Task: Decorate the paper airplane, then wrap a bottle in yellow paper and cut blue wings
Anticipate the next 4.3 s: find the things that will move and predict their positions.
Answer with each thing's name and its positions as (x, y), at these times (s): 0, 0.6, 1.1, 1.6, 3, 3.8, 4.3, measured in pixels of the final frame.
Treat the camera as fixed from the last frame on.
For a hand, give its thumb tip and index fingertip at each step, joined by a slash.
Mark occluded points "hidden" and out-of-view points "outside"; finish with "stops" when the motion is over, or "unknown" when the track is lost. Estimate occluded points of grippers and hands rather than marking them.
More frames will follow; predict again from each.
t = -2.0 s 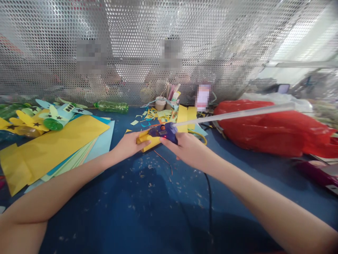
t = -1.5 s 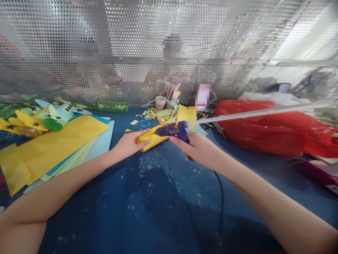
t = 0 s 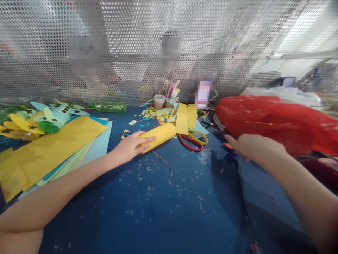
plastic bottle wrapped in yellow paper: (155, 138) (155, 138) (154, 138) (153, 138) (149, 138) (138, 131) (146, 142)
left hand: (149, 144)/(155, 138) (153, 150)/(157, 140) (147, 145)/(155, 141) (148, 146)/(155, 144) (131, 130)/(140, 125) (134, 132)/(141, 125) (134, 131)/(141, 127)

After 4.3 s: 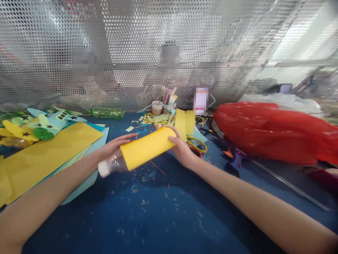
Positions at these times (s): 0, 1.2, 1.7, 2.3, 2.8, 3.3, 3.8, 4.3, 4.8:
plastic bottle wrapped in yellow paper: (142, 151) (134, 148) (135, 149) (134, 145) (136, 147) stops
blue hot glue gun: (235, 155) (233, 146) (199, 107) (158, 112) (158, 115) (152, 124) (158, 117) (158, 118) (153, 125)
left hand: (129, 139)/(138, 134) (131, 143)/(139, 135) (135, 147)/(140, 131) (139, 147)/(138, 125) (142, 149)/(139, 124) (143, 150)/(141, 126) stops
right hand: (167, 136)/(162, 127) (229, 152)/(243, 164) (190, 120)/(193, 119) (155, 122)/(164, 132) (156, 124)/(167, 133) (151, 135)/(163, 147) (155, 127)/(171, 140) (155, 128)/(170, 141) (152, 136)/(166, 149)

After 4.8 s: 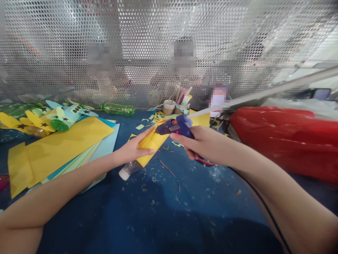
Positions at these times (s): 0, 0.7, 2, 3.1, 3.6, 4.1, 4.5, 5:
plastic bottle wrapped in yellow paper: (149, 147) (149, 147) (146, 147) (147, 148) (147, 147) (149, 149) (153, 151) (156, 152)
blue hot glue gun: (177, 127) (184, 119) (158, 149) (225, 145) (248, 143) (237, 150) (242, 157) (242, 157)
left hand: (157, 151)/(155, 125) (157, 153)/(156, 126) (140, 125)/(155, 127) (146, 137)/(153, 127) (146, 140)/(153, 127) (148, 140)/(156, 128) (153, 145)/(159, 133) (157, 151)/(163, 139)
right hand: (169, 137)/(183, 152) (175, 127)/(184, 141) (151, 160)/(178, 180) unknown

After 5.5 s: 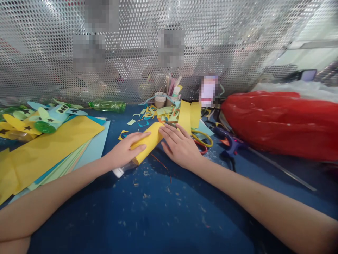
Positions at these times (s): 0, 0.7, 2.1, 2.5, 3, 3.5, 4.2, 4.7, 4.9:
plastic bottle wrapped in yellow paper: (145, 146) (145, 146) (144, 147) (143, 147) (143, 146) (143, 138) (149, 142) (145, 142) (143, 139)
left hand: (145, 144)/(151, 134) (146, 146)/(151, 134) (137, 154)/(148, 134) (139, 150)/(149, 134) (139, 150)/(150, 144) (127, 123)/(143, 130) (129, 125)/(141, 126) (123, 118)/(136, 122) (123, 117)/(135, 120)
right hand: (162, 141)/(158, 130) (160, 146)/(155, 132) (157, 154)/(148, 146) (158, 151)/(153, 138) (162, 141)/(164, 127) (157, 150)/(158, 130) (160, 137)/(146, 151) (156, 144)/(150, 142) (157, 139)/(150, 140)

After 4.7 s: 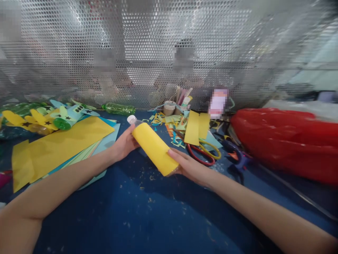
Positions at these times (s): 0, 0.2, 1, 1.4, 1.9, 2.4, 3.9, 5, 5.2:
plastic bottle wrapped in yellow paper: (153, 147) (152, 144) (153, 146) (151, 143) (156, 140) (141, 133) stops
light blue paper strip: (214, 140) (214, 140) (214, 140) (214, 140) (214, 140) hidden (153, 167) (170, 177) (175, 182)
left hand: (136, 122)/(146, 127) (135, 121)/(146, 125) (136, 122)/(146, 126) (133, 120)/(144, 125) (140, 128)/(136, 122) (148, 145)/(152, 131) (147, 151)/(153, 142) (156, 174)/(166, 168) (157, 175)/(164, 167)
right hand: (165, 150)/(158, 148) (167, 145)/(159, 146) (166, 150)/(159, 146) (167, 148)/(160, 144) (166, 151)/(165, 138) (200, 133)/(197, 132) (168, 193)/(155, 185) (174, 162)/(175, 162) (197, 137)/(198, 140)

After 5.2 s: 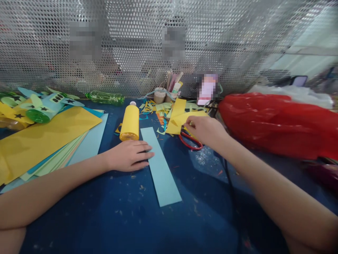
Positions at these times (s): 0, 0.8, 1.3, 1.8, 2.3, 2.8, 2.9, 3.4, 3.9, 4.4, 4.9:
light blue paper strip: (160, 164) (160, 164) (160, 164) (160, 164) (160, 164) (160, 164) (160, 164) (166, 176) (166, 187) stops
white pen: hidden hidden hidden hidden hidden (222, 102) (227, 91) (181, 120) (161, 133) (158, 149) (167, 139)
left hand: (148, 164)/(155, 156) (147, 168)/(157, 160) (148, 168)/(155, 160) (148, 168)/(155, 159) (148, 168)/(155, 159) (148, 168)/(155, 160) (148, 169)/(156, 161) (148, 168)/(156, 158) (150, 161)/(147, 155) (147, 149)/(150, 145) (158, 174)/(157, 157)
right hand: (187, 124)/(188, 127) (208, 110)/(203, 106) (208, 122)/(207, 124) (210, 128)/(205, 127) (210, 126)/(206, 125) (240, 91)/(236, 82) (238, 84)/(231, 80) (191, 102)/(190, 112) (172, 120)/(174, 129) (160, 155)/(168, 149) (162, 132)/(166, 138)

